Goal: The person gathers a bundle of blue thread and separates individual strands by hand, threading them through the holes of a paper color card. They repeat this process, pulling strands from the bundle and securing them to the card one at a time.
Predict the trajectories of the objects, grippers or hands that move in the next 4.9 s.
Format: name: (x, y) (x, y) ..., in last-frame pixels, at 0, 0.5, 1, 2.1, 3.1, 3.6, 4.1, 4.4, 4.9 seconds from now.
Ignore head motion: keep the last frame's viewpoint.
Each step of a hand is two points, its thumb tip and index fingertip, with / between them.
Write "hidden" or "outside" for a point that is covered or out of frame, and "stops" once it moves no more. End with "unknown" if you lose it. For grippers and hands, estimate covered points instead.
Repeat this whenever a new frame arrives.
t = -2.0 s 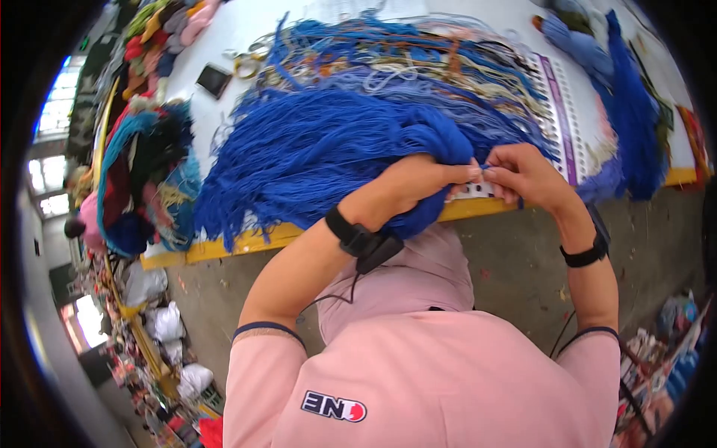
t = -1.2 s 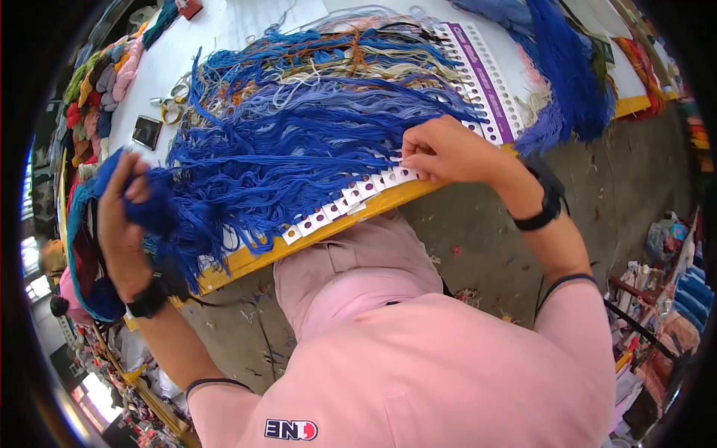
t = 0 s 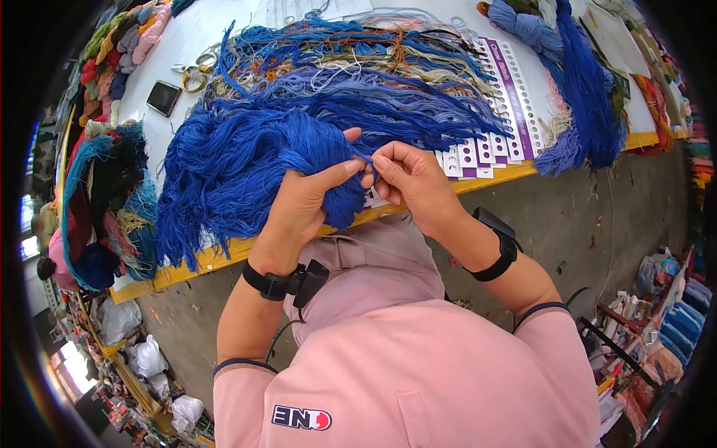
large royal blue thread bundle: (263, 168) (261, 167) (266, 166) (265, 165) (226, 173) (170, 193) (304, 144) stops
white and purple perforated color card: (374, 199) (374, 199) (374, 199) (374, 199) (374, 199) (374, 199) (449, 165) stops
blue thread strand: (369, 164) (371, 166) (374, 167) (364, 156) (361, 155) (584, 153) (527, 148) (533, 144) (525, 142)
left hand: (355, 165)/(358, 137) (356, 163)/(353, 133) (358, 165)/(354, 134) (330, 138)/(356, 135) (162, 138)/(190, 90) (119, 137)/(120, 128) (441, 161)/(439, 166) (440, 163)/(438, 171) (448, 159)/(450, 164)
right hand: (377, 156)/(370, 167) (378, 153)/(372, 166) (381, 153)/(375, 166) (363, 166)/(364, 167) (419, 166)/(413, 167) (645, 152)/(641, 145) (462, 152)/(462, 155) (465, 151)/(467, 151) (453, 152)/(455, 153)

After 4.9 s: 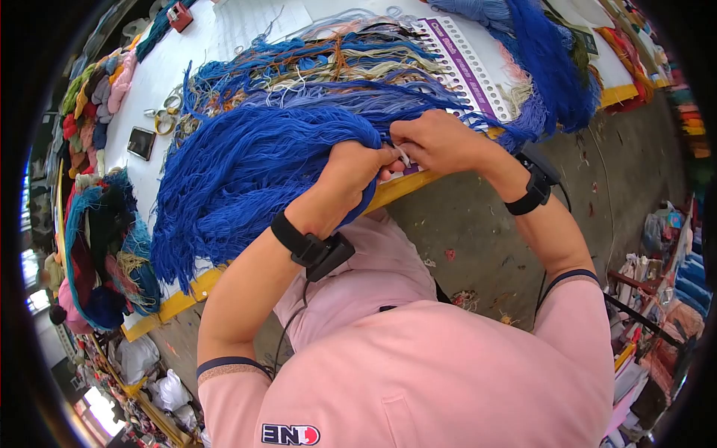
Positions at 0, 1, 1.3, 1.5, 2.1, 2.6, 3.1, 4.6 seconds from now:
large royal blue thread bundle: (260, 170) (258, 168) (262, 169) (256, 166) (149, 218) (214, 187) (200, 187) (208, 190)
blue thread strand: (476, 119) (388, 145) (392, 144) (390, 141) (326, 160) hidden hidden hidden
left hand: (397, 154)/(400, 159) (377, 146)/(374, 149) (387, 148)/(388, 146) (374, 143)/(375, 139) (74, 205)/(80, 202) (295, 149)/(319, 141) (287, 159)/(304, 152) (277, 175)/(288, 155)
right hand: (403, 146)/(406, 146) (407, 147)/(410, 145) (406, 151)/(416, 158) (405, 151)/(416, 157) (405, 142)/(413, 153) (313, 167)/(317, 171) (303, 157)/(309, 167) (307, 175)/(305, 177)

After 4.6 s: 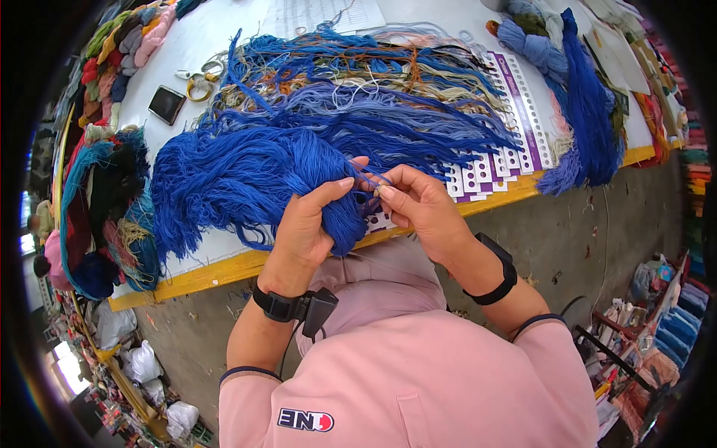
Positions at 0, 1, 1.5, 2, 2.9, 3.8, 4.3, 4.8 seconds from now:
large royal blue thread bundle: (263, 179) (261, 179) (260, 179) (260, 183) (190, 191) (327, 150) (327, 154) (322, 156)
blue thread strand: (373, 180) (372, 186) (373, 177) (375, 174) (471, 144) (476, 166) (474, 168) (468, 165)
left hand: (351, 181)/(359, 162) (359, 196)/(355, 157) (353, 196)/(356, 167) (341, 195)/(352, 172) (106, 198)/(119, 168) (452, 166)/(455, 169) (464, 180)/(465, 178) (466, 177)/(465, 182)
right hand: (382, 189)/(377, 190) (384, 183)/(382, 189) (377, 186)/(378, 189) (386, 181)/(384, 185) (562, 136)/(552, 137) (483, 171)/(486, 172) (484, 176)/(483, 176) (479, 176)/(479, 171)

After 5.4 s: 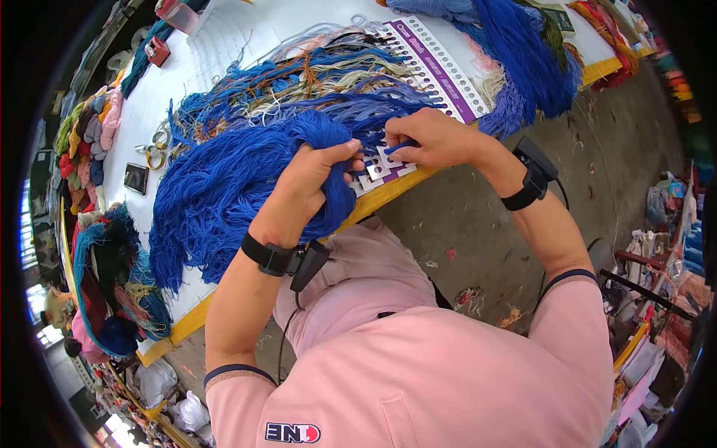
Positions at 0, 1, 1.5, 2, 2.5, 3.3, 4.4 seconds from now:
large royal blue thread bundle: (241, 181) (238, 190) (229, 195) (216, 193) (217, 195) (206, 190) (157, 216)
white and purple perforated color card: (387, 166) (376, 174) (375, 173) (374, 172) (375, 170) (383, 159) (313, 216)
blue thread strand: (394, 147) (325, 163) (309, 163) (290, 161) (301, 162) (297, 154) hidden
left hand: (357, 143)/(358, 147) (232, 164)/(242, 163) (190, 162)/(195, 181) (155, 166)/(166, 183) (170, 160)/(169, 177) (170, 158)/(171, 164) (197, 221)/(193, 213)
right hand: (397, 154)/(399, 146) (388, 163)/(395, 157) (381, 150)/(394, 155) (389, 172)/(390, 150) (393, 173)/(389, 151) (392, 165)/(383, 138) (320, 206)/(292, 175)

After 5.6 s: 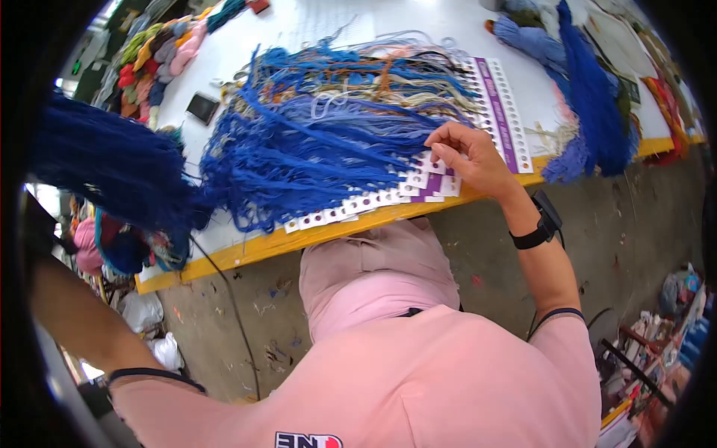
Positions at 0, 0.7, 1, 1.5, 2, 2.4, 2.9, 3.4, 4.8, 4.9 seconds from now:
large royal blue thread bundle: (106, 162) (306, 147) (301, 149) (298, 137) (312, 149) (307, 147) (307, 150) (306, 151) (281, 139) (272, 145)
blue thread strand: hidden hidden hidden hidden (418, 152) (420, 147) (422, 157) (421, 159) (418, 142) (457, 111)
right hand: (435, 148)/(432, 146) (447, 204)/(443, 178) (463, 206)/(456, 190) (427, 135)/(428, 136) (424, 155)/(422, 161) (433, 151)/(427, 159) (432, 152)/(425, 161) (434, 149)/(426, 160) (466, 143)/(459, 150) (522, 115)/(515, 123)

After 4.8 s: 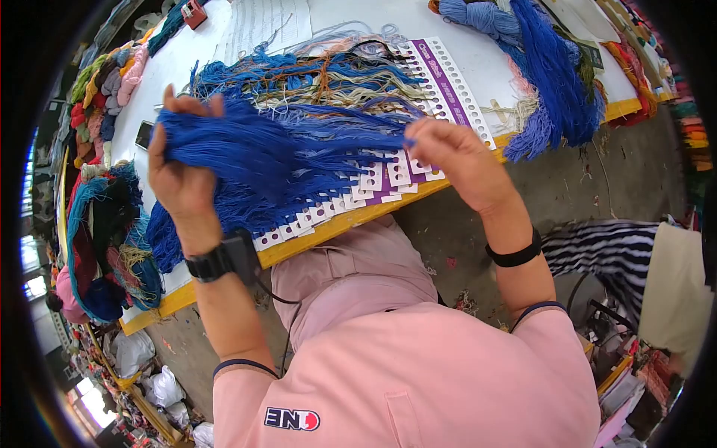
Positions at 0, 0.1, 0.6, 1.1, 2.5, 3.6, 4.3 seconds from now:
large royal blue thread bundle: (224, 162) (219, 168) (196, 179) (268, 155) (248, 162) (267, 159) (257, 163)
blue thread strand: (364, 143) (402, 103) (567, 122) (487, 127) (380, 122) (489, 130) (406, 163)
left hand: (161, 125)/(180, 87) (142, 128)/(159, 97) (177, 111)/(179, 117) (382, 165)/(388, 167) (292, 97)/(312, 96) (391, 168)/(393, 169) (366, 149)/(370, 150)
right hand: (417, 136)/(411, 144) (475, 99)/(468, 109) (585, 101)/(574, 95) (411, 165)/(416, 165) (418, 141)/(419, 149) (407, 166)/(405, 163) (406, 167)/(410, 161)

